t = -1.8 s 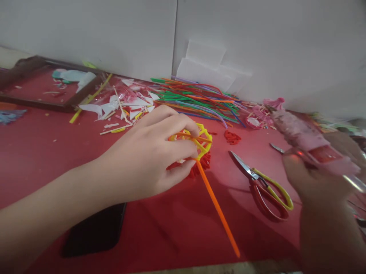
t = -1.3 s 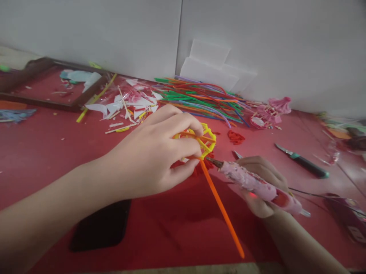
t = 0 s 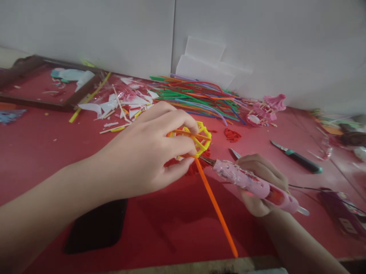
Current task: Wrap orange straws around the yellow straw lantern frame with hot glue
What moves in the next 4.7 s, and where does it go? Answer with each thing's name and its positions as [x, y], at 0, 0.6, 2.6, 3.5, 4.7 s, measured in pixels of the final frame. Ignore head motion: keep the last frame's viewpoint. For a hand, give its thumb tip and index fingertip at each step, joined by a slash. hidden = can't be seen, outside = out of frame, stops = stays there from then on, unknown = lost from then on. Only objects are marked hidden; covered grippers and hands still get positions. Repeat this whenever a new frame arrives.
pink hot glue gun: [254, 185] [255, 180] hidden [262, 147] [262, 147]
yellow straw lantern frame with red fringe: [192, 142] [192, 142] [192, 144] [193, 146] [191, 150]
orange straw: [211, 196] [211, 195] [211, 197] [214, 165] [210, 152]
left hand: [192, 151]/[188, 158] [192, 153]/[189, 159] [192, 152]/[186, 161] [190, 153]/[189, 163] [186, 157]/[185, 167]

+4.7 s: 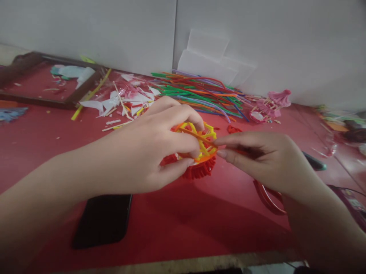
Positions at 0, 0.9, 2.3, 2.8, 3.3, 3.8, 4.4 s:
orange straw: [215, 149] [207, 158] [211, 161] [207, 160] [206, 161] [207, 161] [220, 165]
left hand: [192, 154]/[190, 164] [197, 155]/[197, 151] [189, 159]/[179, 162] [191, 157]/[191, 154] [195, 159]/[189, 159] stops
right hand: [219, 150]/[210, 145] [211, 162]/[201, 161] [211, 162]/[200, 161] [210, 163]/[200, 163] [209, 163]/[202, 166] [211, 163]/[204, 165] [223, 169]/[220, 174]

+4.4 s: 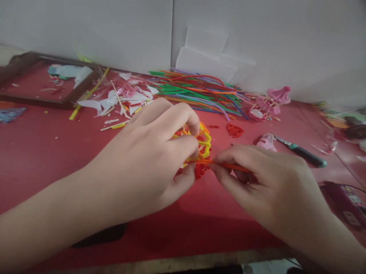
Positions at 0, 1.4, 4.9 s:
orange straw: [217, 163] [211, 177] [214, 193]
right hand: [220, 167]/[217, 172] [219, 180]/[217, 193] unknown

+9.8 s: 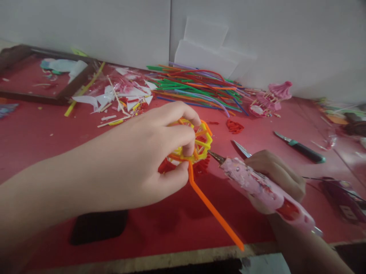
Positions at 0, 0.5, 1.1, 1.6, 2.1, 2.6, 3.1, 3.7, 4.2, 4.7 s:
pink hot glue gun: [264, 190] [266, 166] [267, 153] [271, 153] stops
orange straw: [205, 199] [206, 198] [209, 193] [208, 189] [211, 169] [213, 156] [213, 151] [212, 146] [207, 148] [197, 159]
left hand: [183, 160]/[181, 163] [183, 161]/[183, 162] [180, 158]/[184, 163] [184, 154]/[186, 161] [185, 154]/[187, 161] [187, 153]/[187, 162] [188, 150]/[184, 162] [188, 156]/[188, 164] [184, 159]/[185, 164] [191, 158]/[194, 158]

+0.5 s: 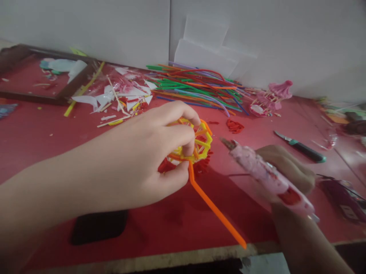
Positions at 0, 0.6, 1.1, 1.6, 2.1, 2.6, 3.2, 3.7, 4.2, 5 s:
pink hot glue gun: [266, 165] [267, 152] [271, 152] stops
orange straw: [206, 198] [208, 193] [208, 189] [211, 169] [212, 156] [213, 150] [212, 146] [206, 148] [197, 159] [198, 156]
left hand: [183, 161]/[182, 162] [180, 157]/[183, 163] [183, 154]/[186, 161] [185, 154]/[187, 161] [187, 153]/[186, 162] [188, 150]/[184, 162] [188, 156]/[187, 164] [184, 158]/[185, 163] [191, 158]/[194, 158] [186, 155]/[189, 153]

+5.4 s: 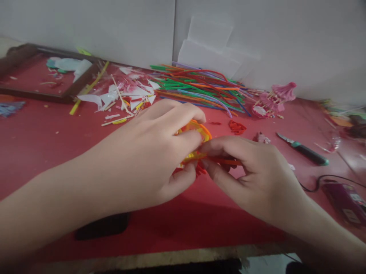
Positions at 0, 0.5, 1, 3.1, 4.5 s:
pink hot glue gun: [265, 141] [265, 141] [265, 141] [270, 181] [255, 185]
orange straw: [201, 156] [208, 155] [216, 167] [208, 176] [208, 176]
left hand: [193, 154]/[194, 153] [191, 153]/[193, 157] [191, 152]/[190, 157] [191, 152]/[193, 156] [185, 149]/[193, 145]
right hand: [210, 163]/[199, 157] [209, 157]/[206, 153] [209, 163]/[207, 171] [249, 173]/[240, 164] [240, 178]/[237, 174]

